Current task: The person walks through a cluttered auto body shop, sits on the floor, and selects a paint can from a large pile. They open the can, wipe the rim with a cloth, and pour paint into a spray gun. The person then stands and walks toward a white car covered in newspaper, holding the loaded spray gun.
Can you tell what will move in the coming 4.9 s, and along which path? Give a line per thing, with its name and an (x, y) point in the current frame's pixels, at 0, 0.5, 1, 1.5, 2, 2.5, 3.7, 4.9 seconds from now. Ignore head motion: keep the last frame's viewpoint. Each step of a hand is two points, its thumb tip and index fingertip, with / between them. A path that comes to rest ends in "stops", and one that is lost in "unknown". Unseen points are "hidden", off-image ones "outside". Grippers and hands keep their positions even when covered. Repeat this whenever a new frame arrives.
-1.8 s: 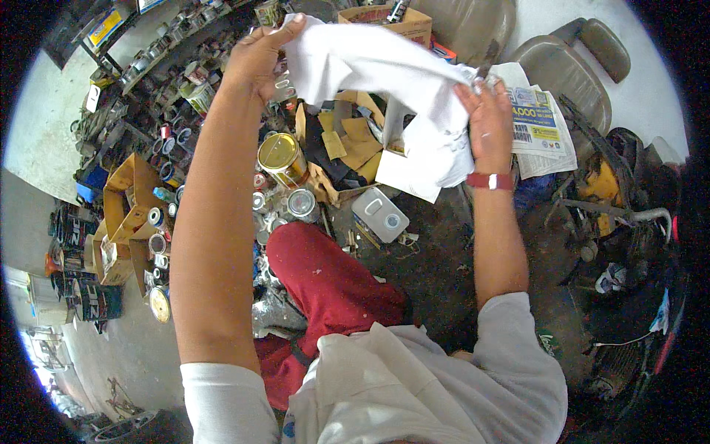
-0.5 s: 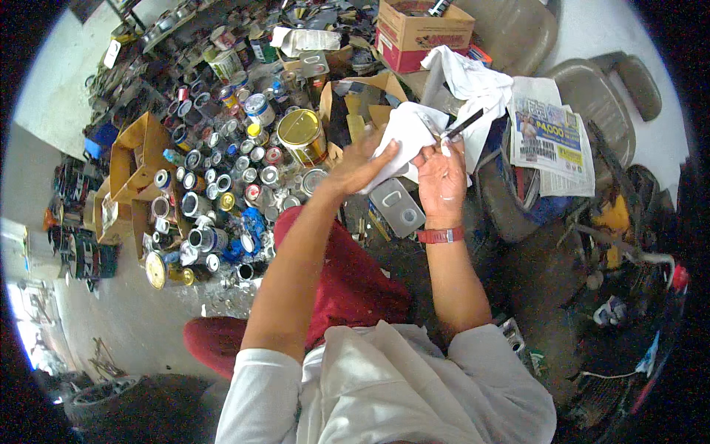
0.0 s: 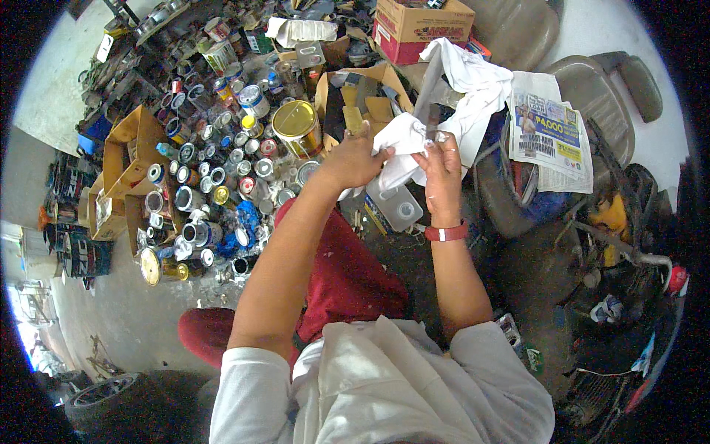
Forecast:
large white cloth: (455, 111) (437, 129) (418, 165) (417, 161) (415, 160) (422, 157) stops
small white rag: hidden hidden hidden hidden hidden hidden (293, 256) (265, 232)
metal knife blade: (433, 124) (445, 147) (394, 211) (362, 239) (339, 225) hidden (352, 242) (440, 163)
left hand: (392, 148)/(371, 137) (377, 136)/(371, 152) (324, 228)/(323, 207) (328, 236)/(340, 221) (322, 231)/(339, 215) (322, 235)/(340, 221) (282, 250)/(310, 240) (236, 226)/(247, 193)
right hand: (427, 142)/(427, 133) (431, 165)/(433, 154) (397, 227)/(402, 221) (385, 255)/(385, 242) (369, 256)/(355, 235) (349, 246)/(345, 236) (370, 267)/(364, 246) (439, 178)/(440, 173)

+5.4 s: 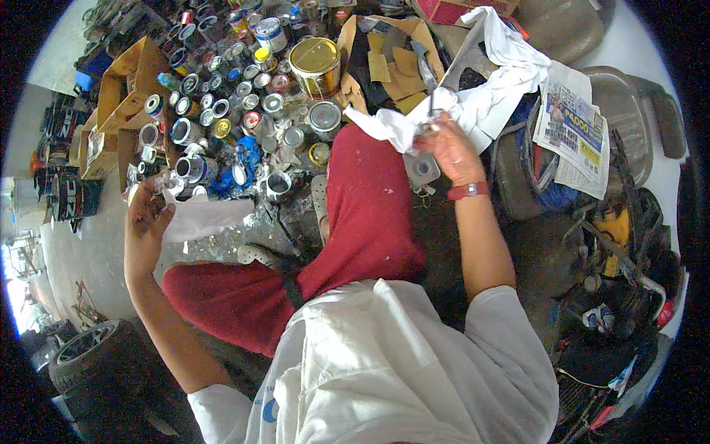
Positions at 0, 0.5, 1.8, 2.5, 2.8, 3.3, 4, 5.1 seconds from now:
large white cloth: (472, 102) (509, 88) stops
small white rag: (206, 218) (205, 214) (250, 101) (257, 95) (267, 90) (412, 77) hidden hidden
metal knife blade: (430, 111) (576, 76) hidden hidden hidden hidden hidden hidden
paint spray gun with cup: (275, 200) (275, 200) (290, 213) (269, 195) (245, 182) (224, 167) (259, 149) (251, 171)
rectangular blue and silver thinner can: (420, 168) (420, 168) (420, 168) (420, 168) (420, 168) (420, 168) (403, 162) (409, 167)
left hand: (169, 207)/(157, 177) (177, 217)/(164, 200) (287, 221)/(272, 224) (266, 203)/(263, 206) (236, 195)/(235, 197) (217, 185)/(211, 184) (248, 172)/(255, 175) (249, 196)/(247, 192)
right hand: (442, 120)/(432, 111) (561, 95)/(568, 94) (262, 89)/(254, 83) (268, 77)/(270, 69) (278, 70)/(278, 63) (439, 55)/(425, 48) (423, 155)/(430, 143) (365, 191)/(373, 185)

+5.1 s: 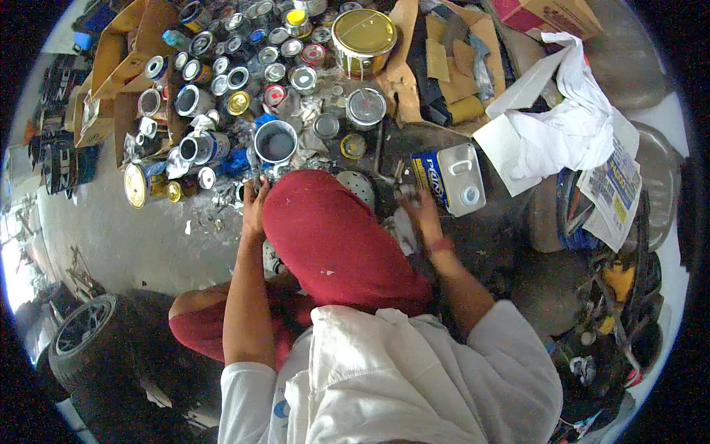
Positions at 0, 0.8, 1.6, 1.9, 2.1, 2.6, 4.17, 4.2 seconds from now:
small white rag: hidden (495, 219) (495, 217) (476, 229) (449, 217) (439, 244) hidden hidden
paint spray gun with cup: (268, 153) (328, 130) (353, 148) (353, 144) (324, 128) (240, 145) (142, 199) (142, 197)
rectangular blue and silver thinner can: (449, 180) (456, 167) (444, 189) (455, 174) (454, 166) (443, 180) hidden hidden
left hand: (266, 185)/(263, 177) (316, 154)/(295, 138) (334, 164)/(317, 138) (332, 159)/(315, 139) (305, 148)/(297, 146) (232, 166)/(242, 166) (150, 218)/(163, 213) (150, 216)/(164, 213)
right hand: (398, 197)/(406, 190) (467, 195)/(502, 144) (454, 204)/(473, 133) (457, 202)/(496, 165) (446, 189)/(487, 176) (439, 215)/(471, 206) (266, 162)/(253, 155) (268, 161)/(253, 154)

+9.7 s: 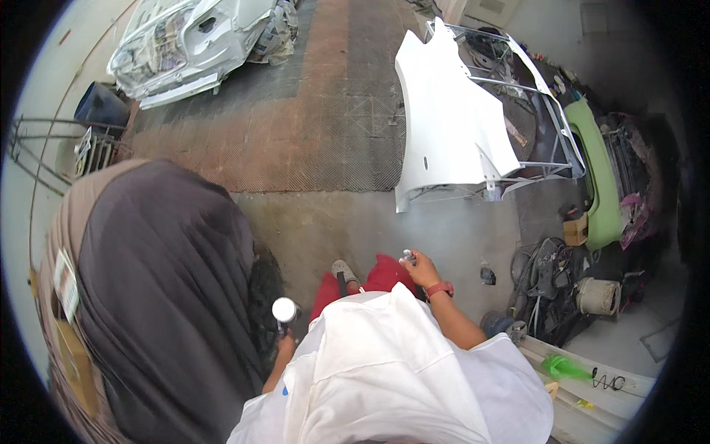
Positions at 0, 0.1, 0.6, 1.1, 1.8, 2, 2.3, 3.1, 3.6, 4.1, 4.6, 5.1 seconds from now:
small white rag: (408, 258) (401, 232) (360, 91) (373, 47) (398, 38) (404, 10) outside outside outside outside outside outside
paint spray gun with cup: (284, 322) (271, 292) (255, 184) (268, 113) (296, 16) (307, 14) (314, 9) outside outside outside outside outside
round white spray cup lid: (284, 309) (270, 276) (258, 172) (272, 106) (300, 13) (309, 12) (316, 7) outside outside outside outside outside
left hand: (290, 324)/(287, 327) (275, 293)/(271, 297) (261, 184)/(257, 190) (270, 112)/(263, 125) (299, 13)/(290, 20) (309, 12)/(301, 19) (315, 6)/(308, 12) outside outside outside outside outside
right hand: (401, 259)/(408, 253) (393, 234)/(400, 229) (354, 92)/(359, 92) (368, 46)/(375, 48) (393, 35)/(399, 41) (399, 8)/(405, 13) outside outside outside outside outside outside

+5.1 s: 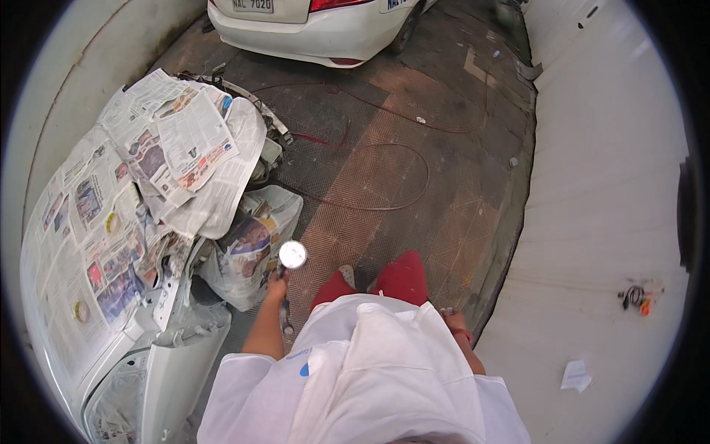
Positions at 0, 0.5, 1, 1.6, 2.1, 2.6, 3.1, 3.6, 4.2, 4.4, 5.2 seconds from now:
small white rag: (451, 275) (455, 167) (380, 101) (351, 132) (358, 107) (346, 73) hidden hidden hidden hidden hidden
paint spray gun with cup: (285, 270) (318, 234) (329, 226) (338, 215) (364, 222) (302, 146) (214, 130) (205, 137) (203, 142) (191, 131) (229, 170)
round white spray cup lid: (293, 254) (321, 219) (328, 215) (344, 217) (361, 221) (280, 138) (174, 131) (172, 142) (172, 152) (159, 144) (195, 184)
red air hose: (333, 144) (333, 144) (333, 144) (339, 168) (355, 141) (327, 90) (321, 91) (307, 90) (297, 91) (298, 90) (320, 114)
left hand: (286, 272)/(276, 272) (322, 230)/(310, 241) (333, 220)/(325, 234) (344, 211)/(339, 221) (365, 218)/(360, 228) (305, 138)/(309, 150) (221, 120)/(230, 126) (214, 127)/(223, 133) (208, 133)/(220, 135) (195, 126)/(210, 120) (227, 167)/(239, 159)
right hand: (439, 309)/(448, 309) (450, 168)/(457, 166) (376, 102)/(382, 101) (346, 132)/(355, 132) (353, 103)/(358, 106) (343, 67)/(334, 70) (337, 89)/(329, 91) (325, 86)/(322, 91) (307, 92)/(302, 94) (301, 95)/(304, 98) (346, 120)/(352, 120)

